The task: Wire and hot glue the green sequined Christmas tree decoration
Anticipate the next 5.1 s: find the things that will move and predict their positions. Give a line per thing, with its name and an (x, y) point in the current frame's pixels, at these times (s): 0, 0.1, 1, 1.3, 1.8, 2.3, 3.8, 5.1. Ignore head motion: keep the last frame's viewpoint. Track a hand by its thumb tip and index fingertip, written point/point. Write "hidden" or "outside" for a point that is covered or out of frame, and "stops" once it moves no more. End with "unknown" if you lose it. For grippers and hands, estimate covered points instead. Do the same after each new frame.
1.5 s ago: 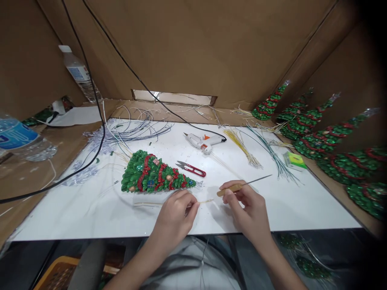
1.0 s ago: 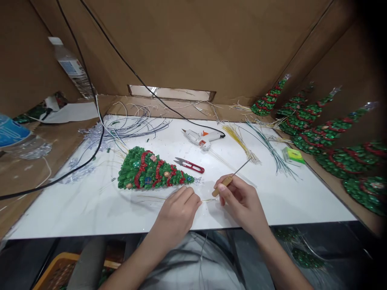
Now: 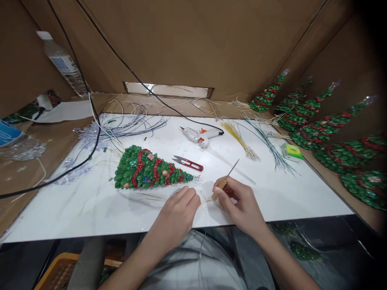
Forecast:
green sequined Christmas tree: (148, 171) (148, 171) (148, 171) (148, 171) (148, 171) (148, 171) (150, 172) (153, 178)
wooden-handled awl: (225, 180) (221, 181) (225, 188) (230, 181) (256, 163) (249, 166) stops
thin yellow wire: (203, 201) (203, 200) (204, 200) (203, 196) (201, 196) (204, 196) (243, 154) (239, 183)
left hand: (194, 204)/(196, 212) (195, 204)/(196, 212) (198, 201)/(197, 207) (196, 200)/(198, 204) (195, 199)/(197, 204) (199, 197)/(202, 202) (121, 154)/(112, 147) (140, 179)/(115, 152)
right hand: (213, 189)/(216, 198) (212, 188)/(216, 198) (221, 197)/(224, 207) (226, 190)/(229, 199) (252, 165)/(250, 164) (209, 199)/(209, 200) (192, 164)/(192, 175) (178, 176)/(177, 185)

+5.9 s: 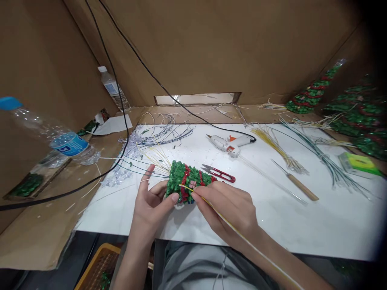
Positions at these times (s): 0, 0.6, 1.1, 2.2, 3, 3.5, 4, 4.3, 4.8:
thin yellow wire: (241, 234) (225, 246) (227, 240) (220, 200) (200, 183) (187, 173) (192, 170) hidden hidden
left hand: (178, 191)/(154, 165) (176, 190)/(167, 192) (177, 191)/(162, 178) (177, 196)/(163, 174) (176, 191)/(164, 166) (178, 190)/(168, 163) (162, 177)/(159, 156) (157, 178)/(154, 158) (153, 178)/(152, 160)
right hand: (197, 196)/(194, 197) (187, 199)/(188, 203) (187, 190)/(187, 199) (178, 190)/(177, 196) (206, 187)/(201, 184) (189, 172)/(187, 177) (207, 172)/(206, 163) (237, 165)/(234, 159) (238, 155)/(237, 155)

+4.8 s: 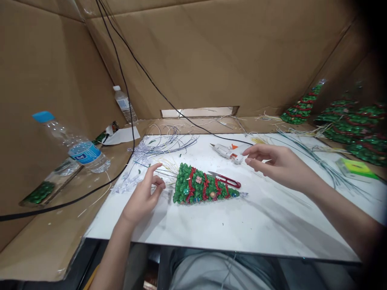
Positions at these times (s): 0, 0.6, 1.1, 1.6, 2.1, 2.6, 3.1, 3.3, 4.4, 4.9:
green sequined Christmas tree: (203, 186) (202, 187) (201, 187) (201, 186) (201, 186) (201, 186) (200, 188) (196, 189) stops
white hot glue gun: (232, 152) (232, 152) (232, 152) (230, 151) (231, 149) (241, 140) (244, 161) (238, 173) (229, 173) (230, 174)
left hand: (163, 183)/(162, 166) (179, 178)/(170, 168) (185, 176)/(175, 168) (184, 180)/(174, 168) (186, 183)/(174, 168) (186, 182)/(174, 168) (187, 180)/(174, 170) stops
right hand: (243, 159)/(242, 160) (246, 151)/(245, 153) (253, 146)/(241, 143) (249, 152)/(233, 147) (245, 150)/(235, 146) (245, 145)/(241, 138) (235, 168)/(249, 168) (243, 175)/(249, 176) (245, 172)/(245, 170) (244, 172)/(246, 172)

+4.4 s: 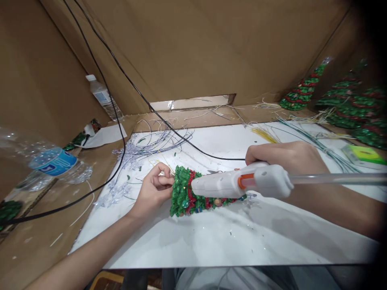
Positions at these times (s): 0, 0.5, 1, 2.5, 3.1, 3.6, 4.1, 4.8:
white hot glue gun: (241, 182) (241, 183) (244, 187) (250, 195) (244, 180) (244, 177) (244, 175) (244, 173)
left hand: (184, 192)/(165, 179) (185, 192)/(165, 179) (185, 191)/(165, 180) (182, 190)/(160, 179) (183, 188)/(158, 179) (181, 189)/(157, 180) (182, 189)/(159, 180) (184, 191)/(160, 180)
right hand: (256, 174)/(256, 172) (254, 175)/(256, 174) (256, 176)/(256, 176) (248, 171)/(257, 176) (260, 173)/(256, 174) (263, 170)/(263, 174) (261, 170)/(261, 173) (255, 166)/(262, 175)

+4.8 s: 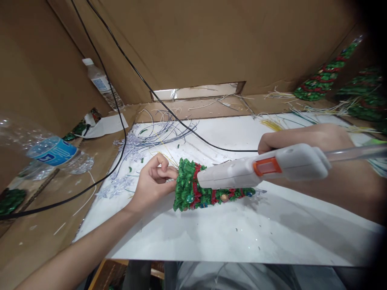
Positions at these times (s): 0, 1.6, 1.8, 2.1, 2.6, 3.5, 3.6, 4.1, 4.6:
white hot glue gun: (259, 168) (258, 155) (247, 144) (242, 143) stops
left hand: (188, 184)/(163, 173) (184, 182)/(160, 173) (181, 182)/(159, 173) (179, 182)/(159, 174) (184, 184)/(159, 173) stops
right hand: (272, 161)/(278, 170) (273, 140)/(279, 143) (268, 139)/(264, 135) (263, 141)/(257, 137) (249, 143)/(252, 136) stops

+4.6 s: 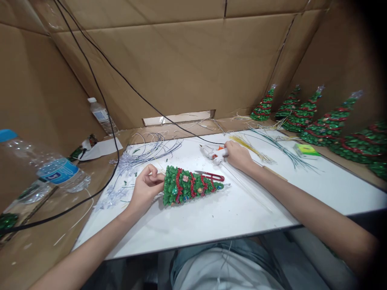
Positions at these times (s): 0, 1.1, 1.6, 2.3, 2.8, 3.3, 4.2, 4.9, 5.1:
left hand: (172, 183)/(154, 178) (173, 185)/(155, 178) (171, 183)/(154, 178) (171, 184)/(154, 175) (169, 183)/(152, 171) (167, 189)/(152, 176) (166, 191)/(154, 179) (167, 196)/(166, 176) (167, 195)/(167, 176)
right hand: (223, 153)/(225, 150) (222, 154)/(224, 149) (222, 154)/(224, 150) (222, 154)/(224, 149) (225, 153)/(225, 150) (229, 155)/(225, 150) (231, 155)/(224, 148) (233, 152)/(225, 146) (241, 145)/(235, 139)

